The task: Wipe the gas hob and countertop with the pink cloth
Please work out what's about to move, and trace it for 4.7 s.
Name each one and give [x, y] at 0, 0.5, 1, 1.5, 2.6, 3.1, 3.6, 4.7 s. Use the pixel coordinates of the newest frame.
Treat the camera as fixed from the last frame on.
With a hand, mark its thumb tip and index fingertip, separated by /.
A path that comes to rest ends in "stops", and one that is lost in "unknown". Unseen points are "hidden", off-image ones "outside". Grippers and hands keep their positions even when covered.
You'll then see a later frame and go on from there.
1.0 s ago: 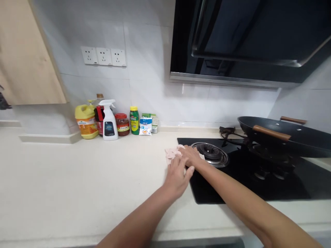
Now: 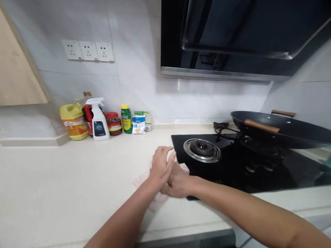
pink cloth: [158, 187] [181, 212] [197, 174] [222, 164] [255, 184] [179, 207] [231, 188] [234, 184]
left hand: [173, 154]/[175, 149] [177, 158]/[179, 163] [181, 164]/[182, 169] [185, 170]/[185, 173] [186, 169]/[184, 175] [185, 168]/[184, 173] [185, 170]/[184, 176] [185, 171]/[184, 177]
right hand: [157, 190]/[153, 179] [187, 214]/[187, 204] [202, 173]/[199, 166] [228, 165]/[230, 162] [263, 186]/[266, 180] [180, 217]/[187, 204] [240, 189]/[238, 179] [239, 175]/[236, 171]

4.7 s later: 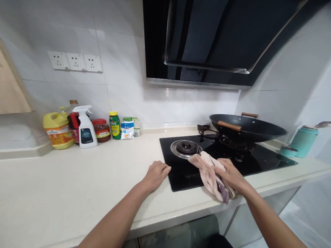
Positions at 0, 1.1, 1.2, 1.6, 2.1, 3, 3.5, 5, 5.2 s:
pink cloth: [211, 174] [193, 179] [188, 179] [205, 169] [203, 163] [177, 175] [208, 155] [163, 147] [171, 151]
left hand: [170, 167]/[169, 173] [170, 167]/[170, 173] [170, 168]/[170, 174] [171, 168]/[171, 173] [171, 169]/[171, 173] [167, 164]/[167, 167] [168, 166]/[169, 166] [166, 162]/[166, 156] [164, 161]/[165, 158]
right hand: [214, 166]/[212, 164] [180, 187]/[176, 190] [179, 186]/[175, 188] [205, 152]/[203, 154] [195, 178]/[196, 162] [177, 191]/[172, 174] [202, 158]/[203, 151] [156, 155]/[156, 148] unknown

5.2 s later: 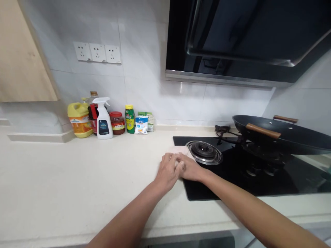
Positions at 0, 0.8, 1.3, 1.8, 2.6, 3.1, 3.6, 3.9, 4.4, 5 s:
pink cloth: [186, 151] [234, 176] [196, 194] [208, 196] [247, 195] [165, 201] [189, 210] [211, 215] [144, 213] [155, 208]
left hand: [181, 163]/[181, 159] [181, 164]/[182, 165] [193, 173]/[191, 170] [220, 225]/[201, 192] [289, 230]/[261, 200] [173, 211]/[167, 201] [213, 231]/[198, 213] outside/[223, 221] [149, 225]/[144, 207] [164, 218]/[155, 200]

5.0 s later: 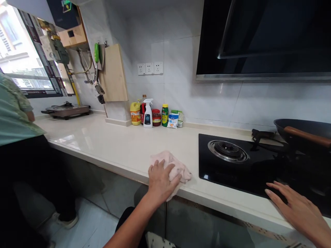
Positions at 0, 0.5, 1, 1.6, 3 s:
pink cloth: [173, 169] [198, 181] [198, 170] [198, 139] hidden
left hand: [177, 176]/[174, 166] [206, 187]/[200, 173] [206, 167]/[203, 161] [202, 138]/[198, 137] unknown

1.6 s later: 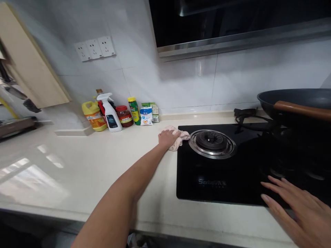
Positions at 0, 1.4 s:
right hand: [267, 205]/[261, 187] [264, 198]/[261, 184]

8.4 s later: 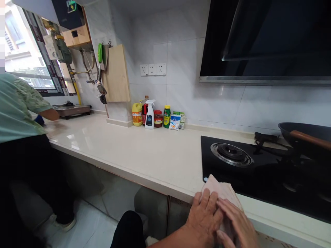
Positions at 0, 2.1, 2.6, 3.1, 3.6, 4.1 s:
pink cloth: [222, 197] [242, 208] [214, 199] [254, 211] [306, 227] [219, 201]
left hand: [223, 226]/[225, 203] [170, 180]/[174, 180] [169, 182]/[174, 179] [196, 173]/[199, 174] [199, 178]/[199, 179] [198, 179]/[198, 180]

